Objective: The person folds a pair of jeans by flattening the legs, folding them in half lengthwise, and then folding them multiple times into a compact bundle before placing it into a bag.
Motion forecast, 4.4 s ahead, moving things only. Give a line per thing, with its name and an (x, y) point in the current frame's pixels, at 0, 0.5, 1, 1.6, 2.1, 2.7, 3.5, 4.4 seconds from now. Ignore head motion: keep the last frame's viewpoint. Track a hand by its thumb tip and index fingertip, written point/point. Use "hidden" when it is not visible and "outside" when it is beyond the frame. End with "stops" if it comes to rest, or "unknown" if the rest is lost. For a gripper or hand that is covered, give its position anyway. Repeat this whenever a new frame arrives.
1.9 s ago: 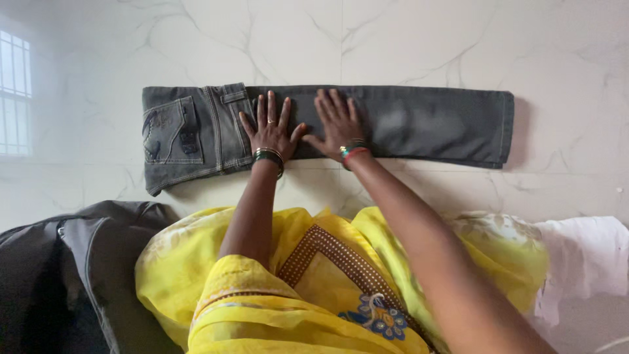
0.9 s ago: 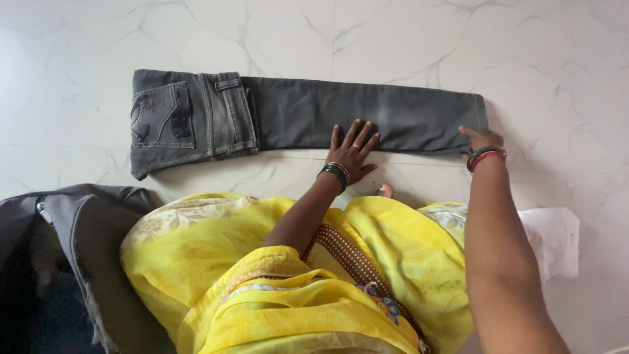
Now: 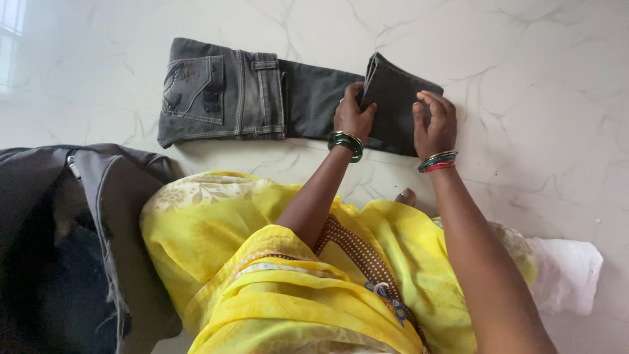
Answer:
dark grey jeans: (300, 100) (295, 99) (295, 101) (297, 100) (305, 100) (264, 97) (245, 80) (252, 77)
left hand: (372, 109)/(358, 88) (356, 118)/(352, 92) (372, 109)/(378, 80) (364, 111)/(358, 85) (269, 128)/(267, 89) (197, 61)/(199, 54) (284, 87)/(275, 58) (269, 89)/(265, 43)
right hand: (415, 106)/(420, 98) (374, 123)/(394, 96) (381, 123)/(394, 94) (395, 120)/(411, 99) (407, 122)/(418, 120) (307, 87)/(323, 72) (310, 81)/(293, 74) (285, 58)/(278, 49)

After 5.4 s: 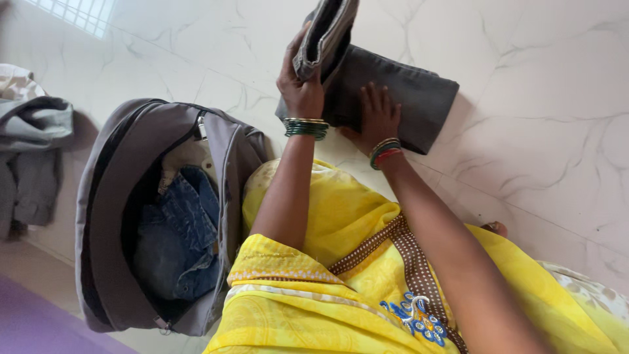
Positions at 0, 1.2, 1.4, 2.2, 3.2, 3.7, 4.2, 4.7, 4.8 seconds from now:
dark grey jeans: (362, 88) (466, 112) (465, 108) (458, 106) (385, 89) (387, 88) (380, 85) (374, 88) (375, 87)
left hand: (316, 51)/(304, 28) (415, 166)/(419, 100) (393, 163)/(399, 102) (373, 138)/(383, 91) (439, 77)/(451, 79) (481, 81)/(499, 45) (447, 92)/(436, 56) (433, 115)/(422, 70) (427, 111)/(425, 71)
right hand: (340, 130)/(366, 89) (469, 142)/(490, 128) (463, 139)/(485, 118) (600, 156)/(597, 186) (466, 126)/(484, 105) (505, 92)/(522, 69) (478, 99)/(506, 69) (455, 118)/(474, 88) (450, 117)/(471, 87)

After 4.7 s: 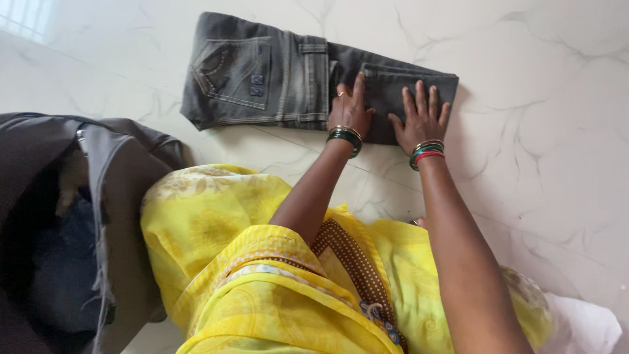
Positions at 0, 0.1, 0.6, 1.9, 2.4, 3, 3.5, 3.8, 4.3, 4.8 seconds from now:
dark grey jeans: (316, 86) (317, 85) (325, 87) (379, 104) (451, 146) (399, 138) (390, 117) (393, 123) (388, 123) (387, 119)
left hand: (371, 113)/(358, 70) (365, 109)/(361, 71) (374, 93)/(371, 66) (356, 130)/(370, 109) (370, 80)/(376, 70) (312, 90)/(285, 61) (515, 188)/(520, 153) (530, 173)/(517, 152) (518, 173)/(527, 132) (517, 156)/(508, 122)
right hand: (390, 116)/(405, 90) (385, 115)/(402, 89) (378, 115)/(386, 90) (486, 141)/(497, 148) (517, 156)/(546, 146) (482, 176)/(505, 168) (575, 178)/(606, 179) (606, 162)/(626, 162) (588, 179)/(626, 183) (577, 179)/outside

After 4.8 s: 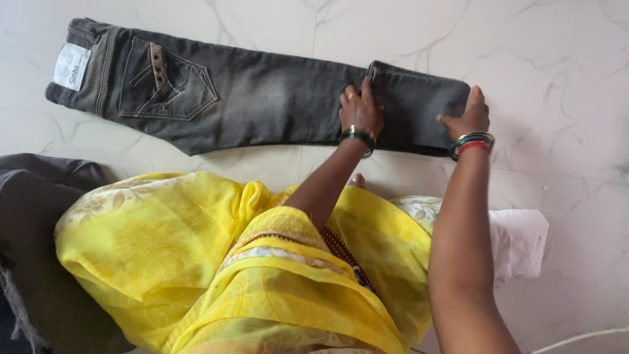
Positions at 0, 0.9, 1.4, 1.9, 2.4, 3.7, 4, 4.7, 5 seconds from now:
dark grey jeans: (263, 98) (256, 98) (257, 100) (219, 96) (204, 93) (218, 103) (262, 97) (310, 101) (308, 98)
left hand: (383, 108)/(367, 77) (385, 116)/(388, 81) (387, 124)/(386, 88) (285, 79)/(305, 75) (261, 86)/(237, 57) (122, 76)/(101, 92) (237, 72)/(218, 56) (264, 103)/(239, 79) (254, 96)/(238, 82)
right hand: (439, 117)/(486, 87) (426, 133)/(444, 107) (434, 125)/(469, 113) (357, 86)/(370, 59) (310, 96)/(320, 78) (234, 119)/(248, 94) (336, 74)/(304, 78) (358, 112)/(362, 100) (354, 109)/(354, 99)

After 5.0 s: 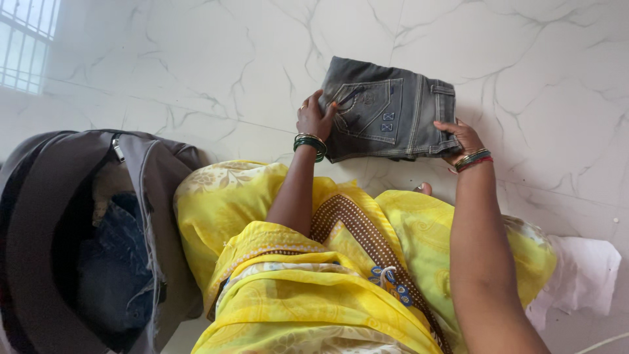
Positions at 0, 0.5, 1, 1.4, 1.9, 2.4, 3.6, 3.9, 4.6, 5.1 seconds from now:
dark grey jeans: (387, 110) (335, 91) (344, 100) (338, 106) (336, 103) (343, 105) (405, 104) (404, 105) (400, 112) (397, 115)
left hand: (335, 105)/(320, 92) (238, 76)/(246, 68) (292, 81)/(282, 68) (305, 87)/(298, 62) (309, 101)/(308, 75) (274, 92)/(241, 67) (397, 114)/(387, 81) (396, 112)/(386, 80) (402, 123)/(389, 81) (379, 115)/(341, 95)
right hand: (436, 123)/(436, 113) (326, 62)/(322, 43) (336, 104)/(342, 91) (314, 111)/(331, 99) (298, 106)/(314, 76) (310, 123)/(323, 96) (431, 108)/(429, 106) (429, 111)/(424, 107) (404, 98)/(442, 75) (418, 117)/(435, 125)

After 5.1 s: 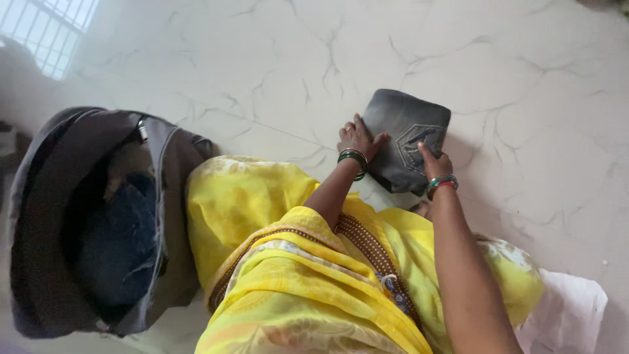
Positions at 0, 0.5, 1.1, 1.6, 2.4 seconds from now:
dark grey jeans: (403, 140) (353, 147) (47, 251) (91, 202) (113, 216)
left hand: (387, 137)/(353, 115) (325, 147)/(310, 140) (39, 297)/(60, 273) (85, 233)/(93, 227) (109, 208)/(77, 206)
right hand: (422, 144)/(436, 154) (381, 155)/(371, 153) (37, 241)/(45, 219) (77, 176)/(84, 158) (96, 212)/(85, 194)

